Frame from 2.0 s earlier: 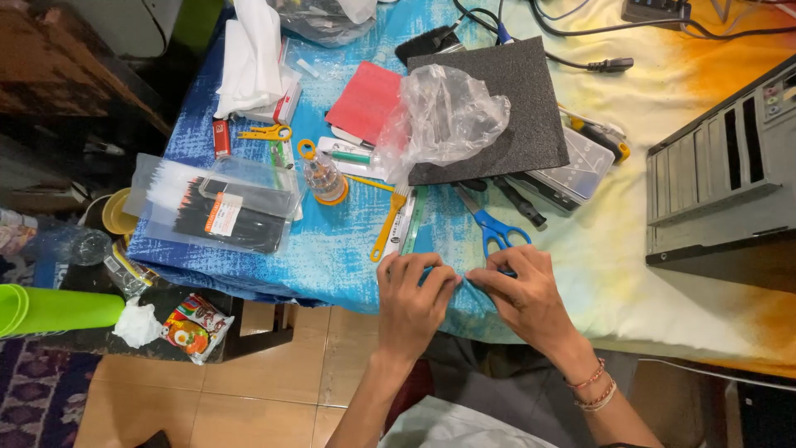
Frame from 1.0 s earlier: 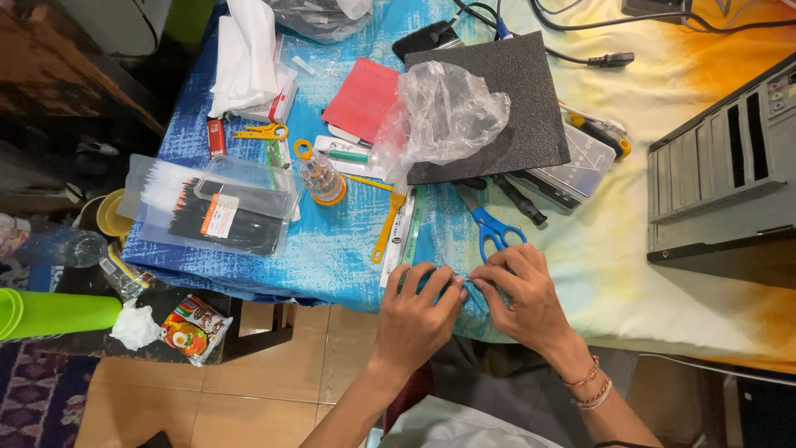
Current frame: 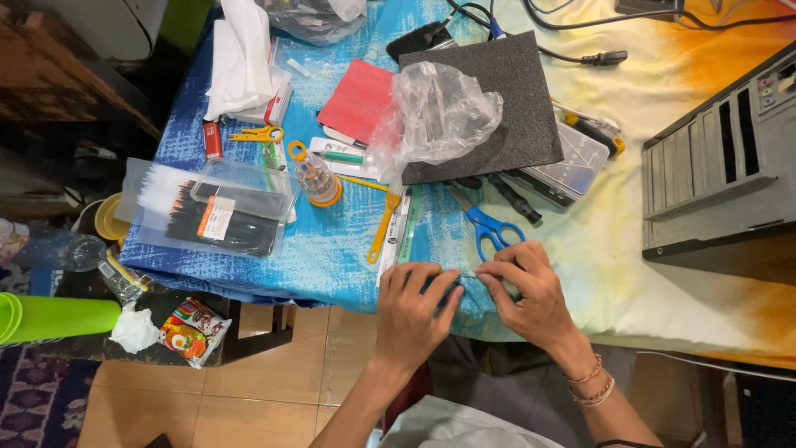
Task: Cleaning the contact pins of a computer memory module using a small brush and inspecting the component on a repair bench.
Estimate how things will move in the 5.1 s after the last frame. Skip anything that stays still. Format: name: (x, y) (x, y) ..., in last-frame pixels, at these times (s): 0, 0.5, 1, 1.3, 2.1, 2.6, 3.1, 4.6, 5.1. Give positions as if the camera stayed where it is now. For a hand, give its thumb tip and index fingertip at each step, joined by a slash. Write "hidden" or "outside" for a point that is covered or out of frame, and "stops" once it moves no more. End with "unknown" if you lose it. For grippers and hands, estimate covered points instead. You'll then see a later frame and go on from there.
small thin white translucent strip: (469, 273) (466, 279) (466, 278) (469, 278) (489, 274) (502, 300) (515, 327) (518, 365) (509, 362)
left hand: (459, 285)/(455, 277) (461, 274)/(452, 280) (463, 280)/(455, 286) (464, 281)/(458, 286) (462, 285)/(456, 287) (494, 314)/(485, 297) (474, 318)/(481, 321) (504, 359)/(510, 356) (488, 360)/(498, 357)
right hand: (483, 271)/(478, 273) (475, 277)/(473, 280) (475, 275)/(472, 280) (479, 274)/(476, 279) (506, 267)/(500, 269) (525, 298)/(514, 293) (549, 319)/(536, 314) (537, 363)/(535, 357) (534, 363)/(525, 355)

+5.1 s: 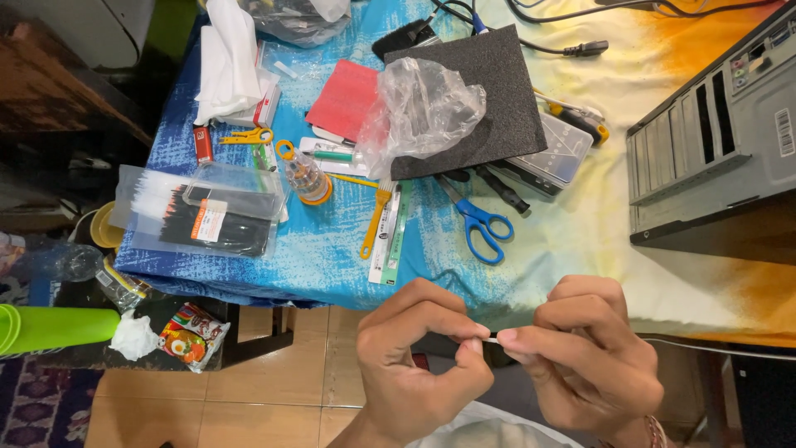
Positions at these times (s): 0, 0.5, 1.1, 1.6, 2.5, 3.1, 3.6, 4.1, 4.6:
left hand: (472, 340)/(481, 335) (496, 343)/(496, 341) (497, 339)/(498, 337) (484, 336)/(483, 339) (485, 339)/(485, 339) (485, 339)/(481, 340) (484, 336)/(483, 338) (477, 335)/(491, 338) (491, 350)/(491, 339)
right hand: (516, 339)/(508, 333) (524, 336)/(506, 338) (526, 339)/(514, 333) (507, 339)/(509, 328) (510, 339)/(512, 327) (506, 339)/(509, 327) (508, 340)/(508, 326) (517, 343)/(505, 336) (523, 348)/(502, 348)

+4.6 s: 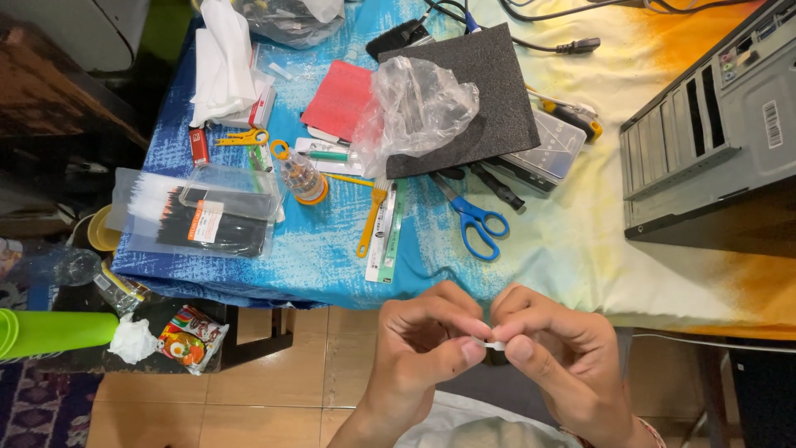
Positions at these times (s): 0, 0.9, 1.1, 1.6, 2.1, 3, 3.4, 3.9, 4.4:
small thin white translucent strip: (494, 345) (502, 352) (501, 353) (504, 369) (505, 374) (512, 347) (512, 354) (507, 359) (510, 363)
left hand: (483, 345)/(483, 334) (496, 363)/(490, 346) (490, 366)/(489, 346) (487, 383)/(496, 359) (480, 367)/(503, 362) (467, 365)/(435, 349) (484, 360)/(494, 344) (496, 356)/(501, 345) (510, 370)/(497, 351)
right hand: (514, 342)/(494, 342) (522, 342)/(497, 343) (524, 343)/(503, 341) (531, 356)/(510, 355) (534, 356)/(510, 358) (543, 340)/(530, 333) (539, 354)/(527, 334) (524, 366)/(511, 344) (531, 365)/(514, 346)

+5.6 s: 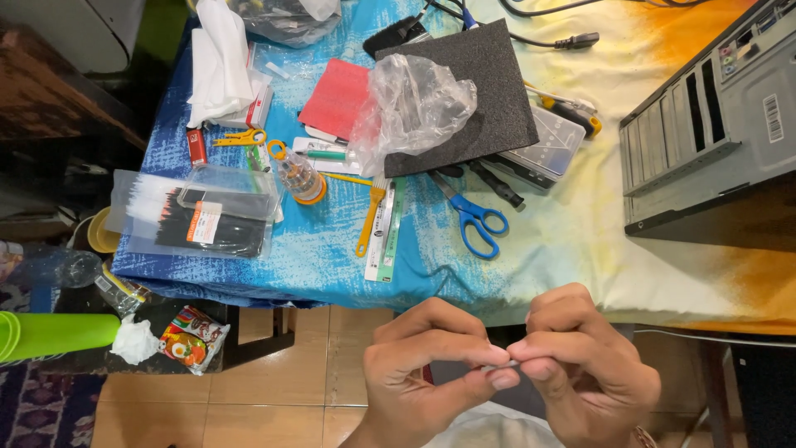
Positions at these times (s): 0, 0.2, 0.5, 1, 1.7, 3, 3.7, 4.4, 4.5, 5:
small thin white translucent strip: (505, 365) (508, 362) (503, 366) (504, 366) (498, 370) (495, 374) (509, 362) (516, 348) stops
left hand: (516, 374)/(502, 355) (514, 375)/(501, 357) (517, 377)/(500, 352) (508, 382)/(475, 331) (508, 389)/(471, 339) (511, 394)/(425, 301) (487, 416)/(477, 358) (520, 405)/(516, 357) (516, 404)/(515, 357) (490, 365)/(476, 331)
right hand: (529, 365)/(511, 345) (526, 360)/(508, 347) (522, 365)/(500, 360) (514, 369)/(503, 356) (508, 372)/(500, 361) (508, 376)/(497, 368) (526, 364)/(518, 358) (535, 356)/(516, 344) (532, 355)/(519, 347) (531, 360)/(525, 355)

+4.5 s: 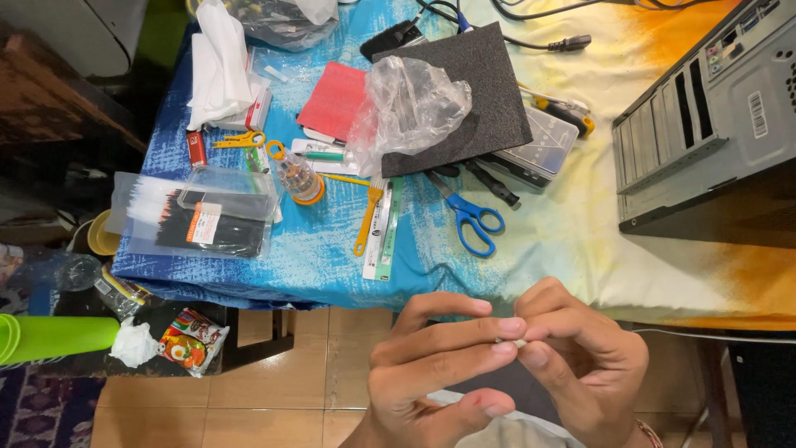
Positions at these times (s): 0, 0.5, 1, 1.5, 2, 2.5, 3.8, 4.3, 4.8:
small thin white translucent strip: (511, 342) (511, 347) (524, 383) (527, 406) (530, 411) (527, 412) (514, 408) (505, 401) (506, 401)
left hand: (511, 395)/(510, 349) (485, 358)/(472, 324) (501, 383)/(496, 367) (504, 392)/(497, 379) (506, 391)/(499, 386) (503, 392)/(497, 384) (481, 386)/(492, 391) (472, 375)/(481, 398) (472, 367)/(486, 380)
right hand: (527, 348)/(515, 341) (526, 354)/(520, 349) (548, 389)/(536, 382) (550, 409)/(536, 399) (553, 419)/(541, 398) (545, 419)/(542, 402) (511, 411)/(529, 403) (504, 392)/(523, 399) (522, 397)/(533, 398)

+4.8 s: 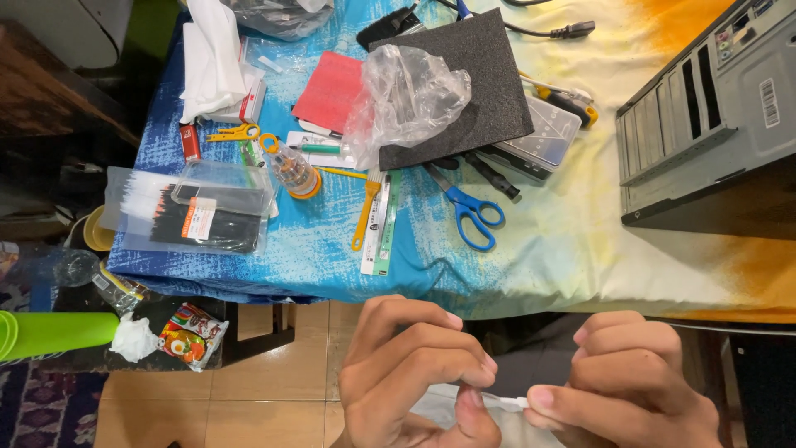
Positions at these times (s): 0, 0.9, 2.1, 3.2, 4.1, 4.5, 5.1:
small thin white translucent strip: (507, 401) (519, 405) (532, 391) (515, 369) (433, 327) (424, 327) (426, 313)
left hand: (473, 368)/(488, 380) (501, 392)/(506, 392) (495, 374)/(480, 360) (495, 359)/(481, 345) (420, 332)/(408, 309) (406, 325)/(401, 307) (408, 307)/(383, 299)
right hand: (524, 395)/(536, 396) (539, 405)/(542, 396) (563, 394)/(558, 369) (520, 380)/(537, 357) (432, 336)/(444, 323) (425, 335)/(434, 322) (436, 323)/(442, 315)

